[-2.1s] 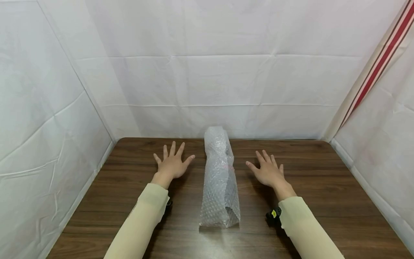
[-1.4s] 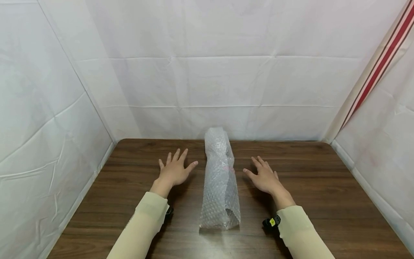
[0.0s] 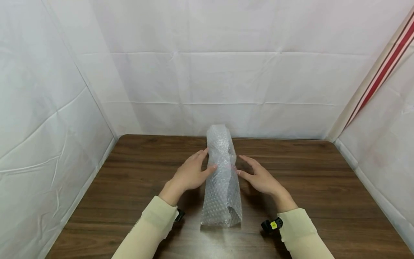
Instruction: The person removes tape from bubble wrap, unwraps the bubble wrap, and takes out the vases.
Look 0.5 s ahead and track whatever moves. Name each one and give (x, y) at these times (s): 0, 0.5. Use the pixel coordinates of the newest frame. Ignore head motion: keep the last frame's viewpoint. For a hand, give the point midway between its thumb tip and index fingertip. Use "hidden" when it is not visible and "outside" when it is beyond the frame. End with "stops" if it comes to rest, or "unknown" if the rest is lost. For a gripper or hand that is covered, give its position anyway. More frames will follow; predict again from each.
left hand: (214, 156) (223, 160)

